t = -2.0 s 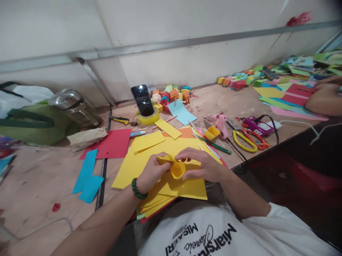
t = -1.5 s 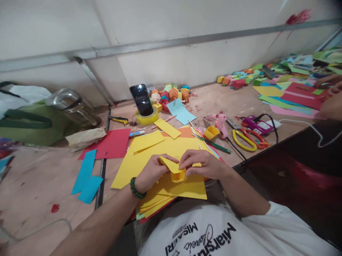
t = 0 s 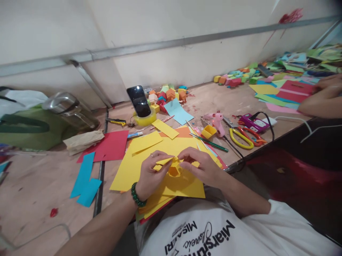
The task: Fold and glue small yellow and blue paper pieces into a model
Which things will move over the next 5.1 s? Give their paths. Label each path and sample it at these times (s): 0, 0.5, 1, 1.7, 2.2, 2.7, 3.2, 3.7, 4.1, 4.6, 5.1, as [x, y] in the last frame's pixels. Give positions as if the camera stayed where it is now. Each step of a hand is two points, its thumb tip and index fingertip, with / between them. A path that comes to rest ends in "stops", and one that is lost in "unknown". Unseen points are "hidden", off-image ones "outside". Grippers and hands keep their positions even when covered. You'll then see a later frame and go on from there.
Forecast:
yellow folded paper box: [173, 167] [174, 168] [172, 163] [174, 169] [175, 170] [173, 170] [173, 173] stops
left hand: [171, 160]/[176, 159] [174, 165]/[177, 161] [168, 159]/[171, 158] [181, 172]/[181, 156] [177, 173]/[182, 158] [170, 173]/[180, 160] [172, 171]/[178, 164] [169, 175]/[182, 162] [177, 179]/[179, 169] [175, 177]/[183, 163] [171, 176]/[183, 163]
right hand: [180, 163]/[179, 162] [179, 164]/[178, 168] [177, 174]/[180, 160] [187, 161]/[185, 164] [187, 161]/[185, 163] [185, 165]/[182, 168] [187, 172]/[182, 175] [186, 170]/[180, 170] [189, 170]/[182, 172] [189, 168]/[183, 171] [187, 168]/[181, 170]

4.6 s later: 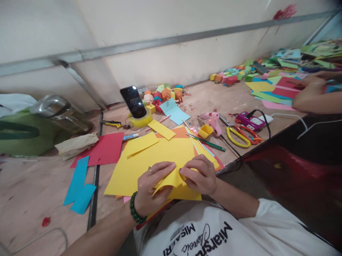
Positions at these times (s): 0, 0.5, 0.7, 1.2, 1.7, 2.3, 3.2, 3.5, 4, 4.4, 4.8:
yellow folded paper box: [173, 178] [171, 179] [170, 177] [171, 171] [172, 170] [169, 169] [169, 168] [169, 170] [169, 164] [170, 160] [168, 160]
left hand: [171, 181]/[178, 166] [166, 180]/[179, 166] [164, 181]/[178, 165] [169, 170]/[174, 162] [171, 174]/[178, 164] [172, 167]/[176, 167] [164, 171]/[174, 171] [165, 170]/[172, 175] [166, 168]/[171, 172] [167, 163]/[169, 167] [165, 168]/[168, 168]
right hand: [185, 171]/[178, 174] [183, 171]/[176, 174] [182, 174]/[176, 173] [181, 170]/[178, 172] [174, 170]/[175, 171] [178, 168]/[175, 168] [175, 167]/[171, 166] [171, 160]/[172, 164] [174, 165]/[166, 152] [173, 161]/[168, 149] [172, 162]/[166, 149]

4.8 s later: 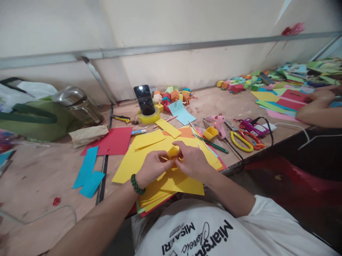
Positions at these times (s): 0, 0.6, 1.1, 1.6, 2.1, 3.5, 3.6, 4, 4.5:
left hand: [171, 162]/[174, 163] [169, 150]/[169, 149] [175, 158]/[176, 151] [176, 161]/[178, 156] [175, 159]/[174, 148] [172, 152]/[172, 155] [172, 152]/[170, 155] [177, 158]/[172, 156] [176, 156]/[171, 164]
right hand: [178, 158]/[172, 145] [178, 150]/[176, 142] [179, 151]/[178, 152] [181, 154]/[177, 155] [182, 154]/[178, 151] [180, 154]/[177, 138] [181, 154]/[177, 139] [185, 154]/[180, 149] [180, 156]/[174, 161]

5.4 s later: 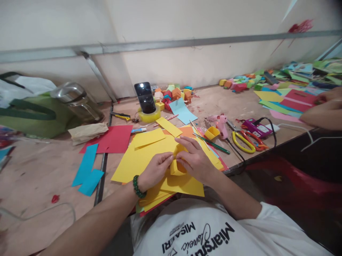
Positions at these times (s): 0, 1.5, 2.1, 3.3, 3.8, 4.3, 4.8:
left hand: [177, 156]/[171, 165] [178, 165]/[180, 154] [176, 166]/[178, 147] [177, 163]/[179, 154] [172, 159]/[176, 162] [174, 159]/[175, 165] [174, 159]/[176, 167]
right hand: [178, 155]/[178, 160] [181, 156]/[179, 137] [186, 158]/[178, 146] [180, 157]/[184, 136] [181, 157]/[177, 136] [177, 157]/[177, 160] [179, 158]/[179, 163]

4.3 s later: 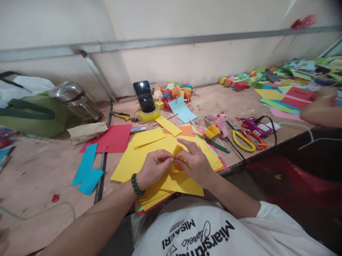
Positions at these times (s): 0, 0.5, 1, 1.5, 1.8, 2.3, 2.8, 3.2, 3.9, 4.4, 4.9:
yellow folded paper box: [177, 159] [177, 160] [176, 160] [176, 161] [174, 161] [171, 155] [171, 156] [171, 154] [174, 159] [175, 160] [176, 164]
left hand: [174, 158]/[174, 164] [173, 158]/[175, 166] [168, 162]/[175, 164] [168, 164]/[171, 165] [166, 161]/[170, 163] [166, 156]/[166, 159] [166, 160]/[168, 162] [168, 156]/[171, 159] [167, 159]/[172, 157] [167, 162]/[172, 162] [168, 163]/[173, 164]
right hand: [176, 156]/[176, 159] [179, 157]/[178, 163] [179, 158]/[174, 154] [180, 158]/[172, 145] [178, 156]/[174, 143] [178, 156]/[178, 161] [178, 157]/[176, 157] [177, 156]/[178, 149] [182, 155]/[177, 157] [177, 158]/[173, 159] [181, 157]/[175, 165]

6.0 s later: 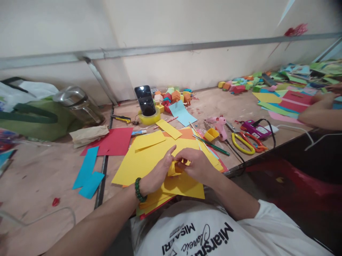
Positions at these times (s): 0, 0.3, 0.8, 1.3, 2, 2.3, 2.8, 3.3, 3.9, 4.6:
yellow folded paper box: [174, 168] [173, 171] [175, 169] [175, 163] [174, 158] [172, 156] [173, 161] [172, 162] [171, 162] [172, 158]
left hand: [172, 155]/[178, 146] [173, 157]/[178, 147] [172, 155]/[177, 146] [172, 154]/[176, 144] [176, 154]/[180, 148] [170, 150]/[179, 151] [173, 151]/[173, 166] [173, 153]/[181, 158] [174, 152]/[176, 163] [178, 162]/[178, 154]
right hand: [179, 163]/[174, 165] [178, 167]/[175, 170] [181, 163]/[174, 164] [182, 159]/[175, 159] [179, 156]/[174, 144] [180, 164]/[177, 162] [172, 168]/[178, 173] [174, 166]/[177, 170] [172, 167]/[176, 171] [176, 164]/[177, 165]

